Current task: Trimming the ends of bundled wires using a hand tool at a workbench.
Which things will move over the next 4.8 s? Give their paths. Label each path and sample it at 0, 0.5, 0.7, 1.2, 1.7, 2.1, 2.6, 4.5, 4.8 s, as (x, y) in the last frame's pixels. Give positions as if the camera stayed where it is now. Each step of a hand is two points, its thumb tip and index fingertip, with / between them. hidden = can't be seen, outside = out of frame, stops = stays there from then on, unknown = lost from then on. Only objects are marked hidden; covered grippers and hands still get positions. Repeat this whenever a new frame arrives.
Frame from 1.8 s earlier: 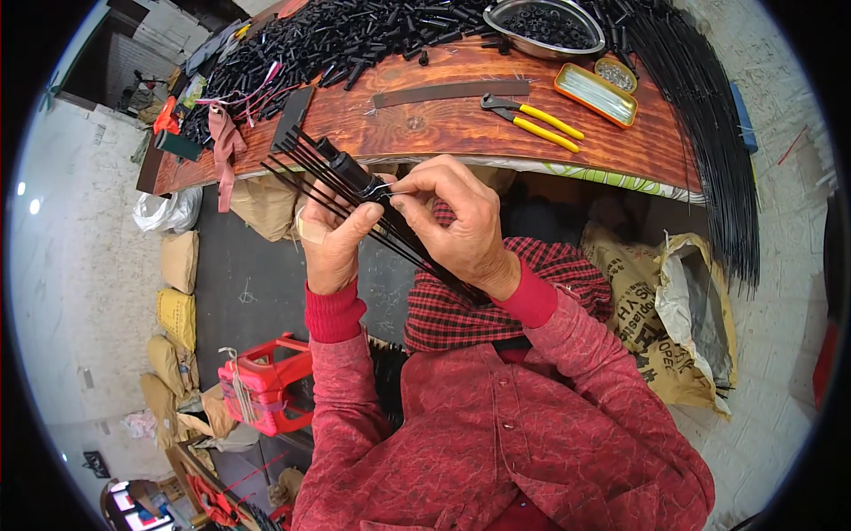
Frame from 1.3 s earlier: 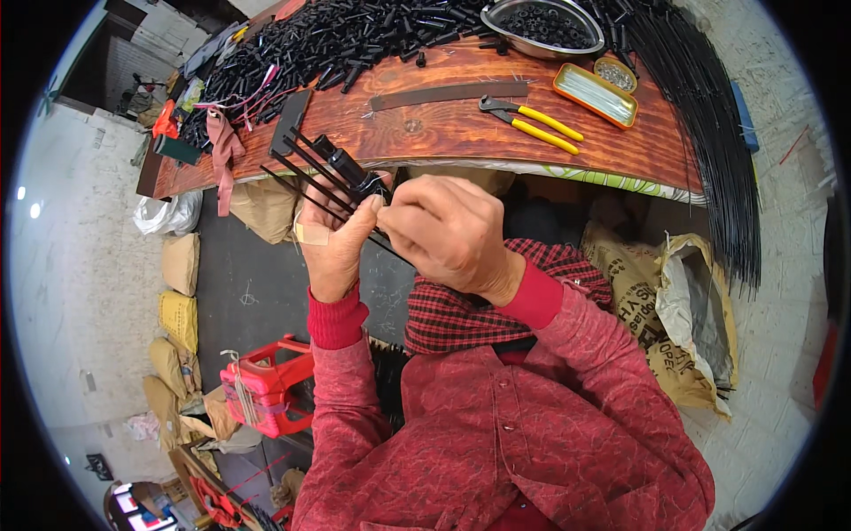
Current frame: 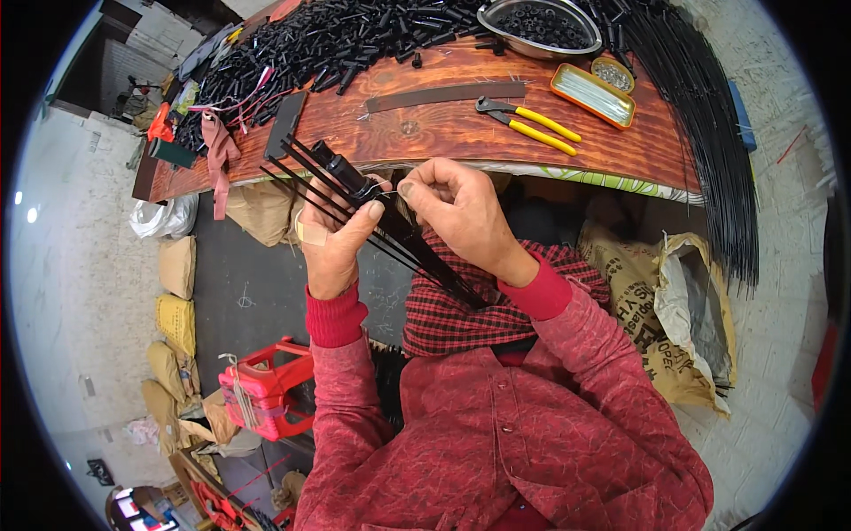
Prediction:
black umbrella rib assembly: (375, 212) (386, 206) (381, 209) (390, 205) (397, 204) (402, 217) (399, 223) (412, 218) (408, 215)
yellow-handled cutting pliers: (527, 121) (517, 119) (509, 118) (478, 179) (480, 170) (481, 227) (490, 229) (513, 234) (503, 221)
left hand: (378, 203)/(353, 176) (383, 201)/(379, 162) (384, 204)/(381, 166) (398, 194)/(391, 166) (407, 193)/(398, 161) (411, 213)/(405, 175) (421, 237)/(417, 187) (432, 224)/(432, 182) (429, 222)/(430, 180)
right hand: (409, 190)/(413, 190) (538, 141)/(545, 120) (528, 138)/(538, 132) (524, 197)/(507, 175) (539, 182)/(516, 153) (496, 225)/(549, 258) (504, 216)/(573, 252) (534, 269)/(532, 254) (531, 239)/(514, 240)

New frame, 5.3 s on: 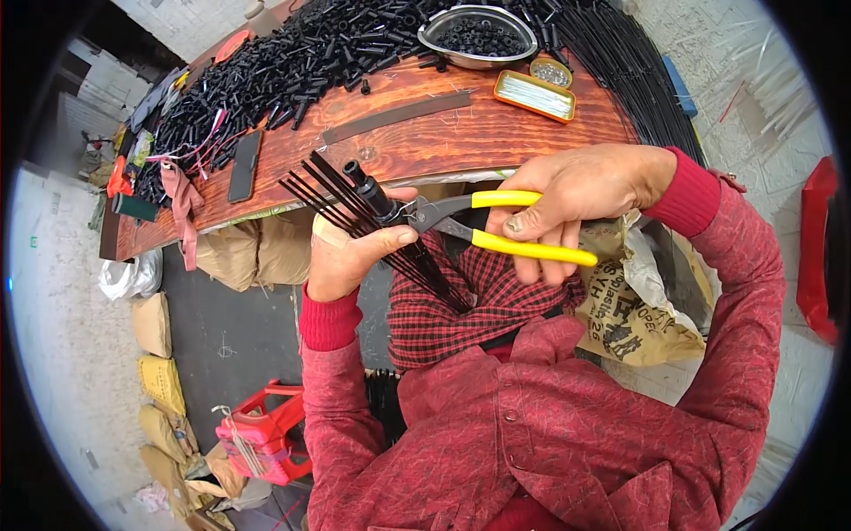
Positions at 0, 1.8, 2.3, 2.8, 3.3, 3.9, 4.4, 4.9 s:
black umbrella rib assembly: (391, 231) (385, 229) (380, 229) (381, 231) (377, 235) (365, 241) (363, 248) (384, 244)
yellow-handled cutting pliers: (485, 220) (480, 226) (470, 238) (473, 228) (472, 229) (450, 244) (457, 279) (480, 285)
left hand: (415, 234)/(408, 195) (405, 238)/(400, 197) (398, 237)/(390, 196) (398, 235)/(393, 195) (395, 243)/(393, 202) (376, 248)/(376, 211) (384, 269)/(384, 230) (403, 276)/(406, 228)
right hand: (504, 233)/(500, 249) (496, 241)/(487, 247) (473, 244)/(486, 271) (482, 234)/(480, 246) (479, 240)/(485, 254) (455, 250)/(451, 268) (477, 290)/(481, 315) (487, 256)/(477, 328)

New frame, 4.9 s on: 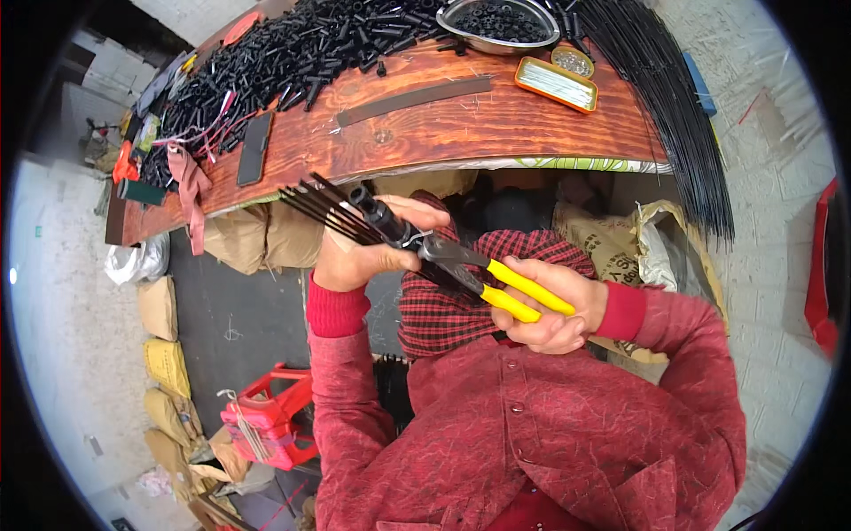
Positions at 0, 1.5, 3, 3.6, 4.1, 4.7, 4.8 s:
black umbrella rib assembly: (395, 239) (398, 215) (365, 226) (364, 234) (359, 242) (367, 240) (370, 239)
yellow-handled cutting pliers: (493, 281) (494, 213) (515, 132) stops
left hand: (415, 272)/(417, 221) (417, 216)/(410, 173) (353, 219)/(341, 187) (354, 229)/(341, 181) (348, 242)/(336, 199) (365, 246)/(343, 202) (367, 244)/(345, 200)
right hand: (500, 251)/(490, 326) (504, 218)/(531, 235) (388, 218)/(384, 195) (382, 224)/(387, 208) (380, 230)/(383, 214) (385, 235)/(383, 217) (387, 238)/(384, 220)

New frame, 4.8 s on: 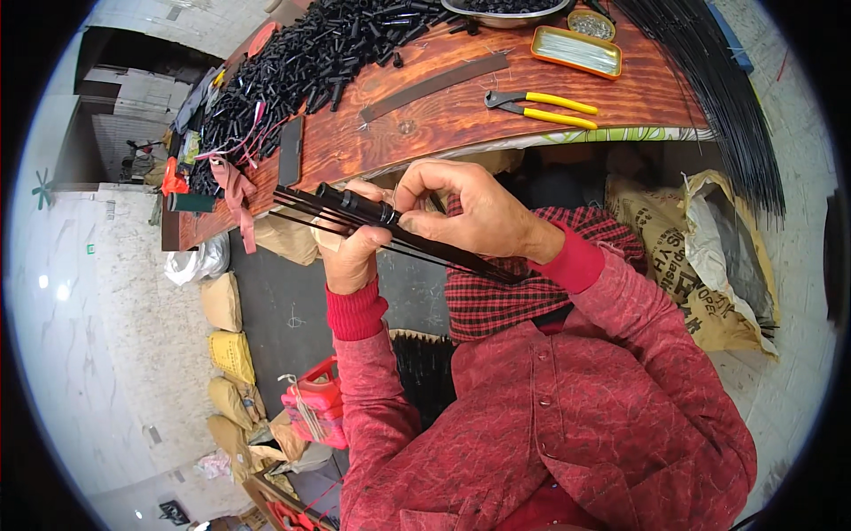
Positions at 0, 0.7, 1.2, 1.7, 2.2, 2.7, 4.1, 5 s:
black umbrella rib assembly: (391, 228) (390, 233) (389, 233) (384, 236) (380, 246) (370, 264) (378, 246) (388, 223)
left hand: (388, 233)/(368, 192) (368, 230)/(366, 191) (377, 228)/(362, 191) (373, 241)/(363, 201) (362, 253)/(358, 210) (342, 260)/(345, 240) (348, 253)/(346, 225) (370, 218)/(361, 184)
right hand: (407, 226)/(404, 209) (403, 231)/(401, 212) (400, 233)/(405, 214) (396, 237)/(396, 220) (394, 234)/(388, 224) (388, 259)/(387, 248) (385, 230)/(396, 220) (401, 204)/(406, 198)

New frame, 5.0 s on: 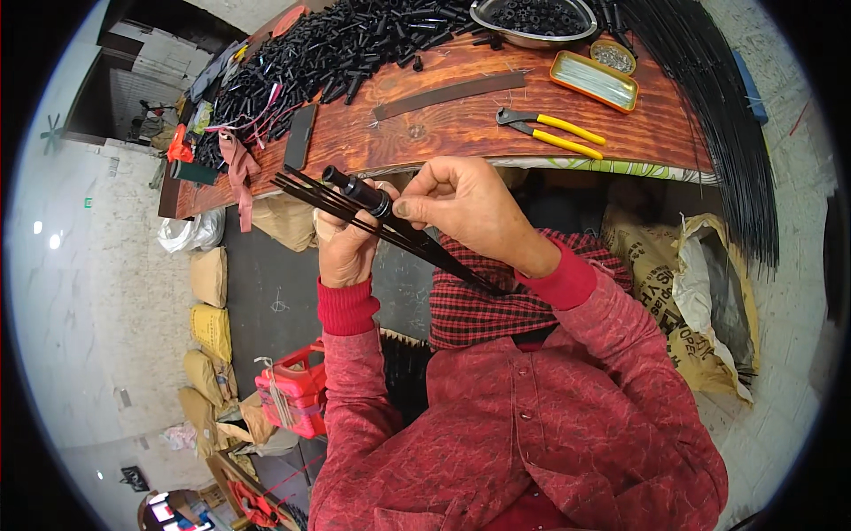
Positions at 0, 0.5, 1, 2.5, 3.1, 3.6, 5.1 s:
black umbrella rib assembly: (387, 223) (401, 212) (400, 207) (406, 207) (421, 191) (427, 183) (462, 179)
left hand: (370, 216)/(366, 181) (388, 205)/(380, 173) (386, 201)/(374, 167) (404, 199)/(391, 171) (415, 169)/(392, 147) (413, 155)/(397, 138) (451, 172)/(443, 143)
right hand: (402, 207)/(407, 202) (424, 197)/(434, 187) (426, 195)/(432, 186) (420, 188)/(425, 181) (433, 190)/(430, 168) (432, 180)/(440, 154) (478, 184)/(473, 163)

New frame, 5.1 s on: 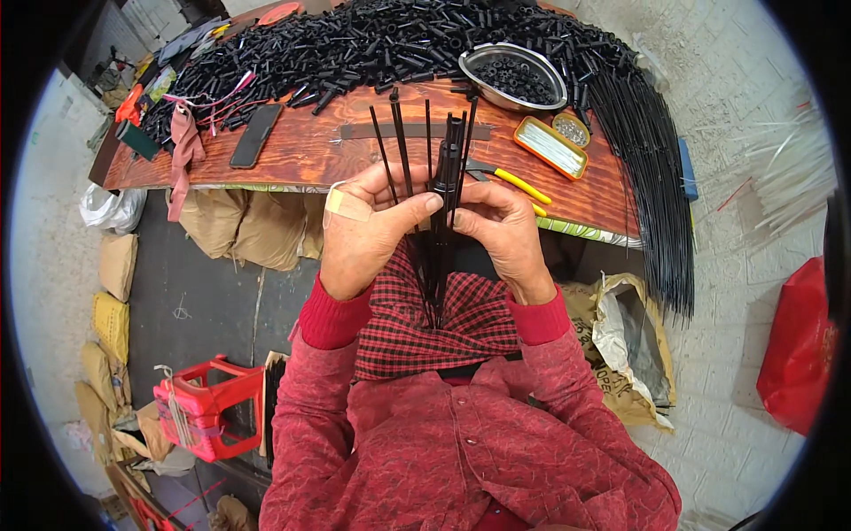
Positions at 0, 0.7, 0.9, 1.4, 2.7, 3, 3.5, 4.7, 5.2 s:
black umbrella rib assembly: (436, 210) (416, 213) (422, 213) (418, 219) (370, 206) (370, 208) (349, 214) (335, 235) (344, 243)
left hand: (430, 201)/(428, 173) (403, 205)/(401, 179) (410, 201)/(413, 172) (404, 203)/(408, 181) (368, 196)/(362, 169) (359, 195)/(360, 164) (342, 206)/(337, 173) (327, 226)/(319, 177) (344, 241)/(342, 191)
right hand: (448, 218)/(448, 198) (426, 223)/(426, 202) (434, 220)/(433, 200) (428, 228)/(428, 208) (394, 219)/(398, 197) (391, 217)/(397, 195) (369, 222)/(374, 210) (350, 232)/(368, 236) (355, 244)/(375, 245)

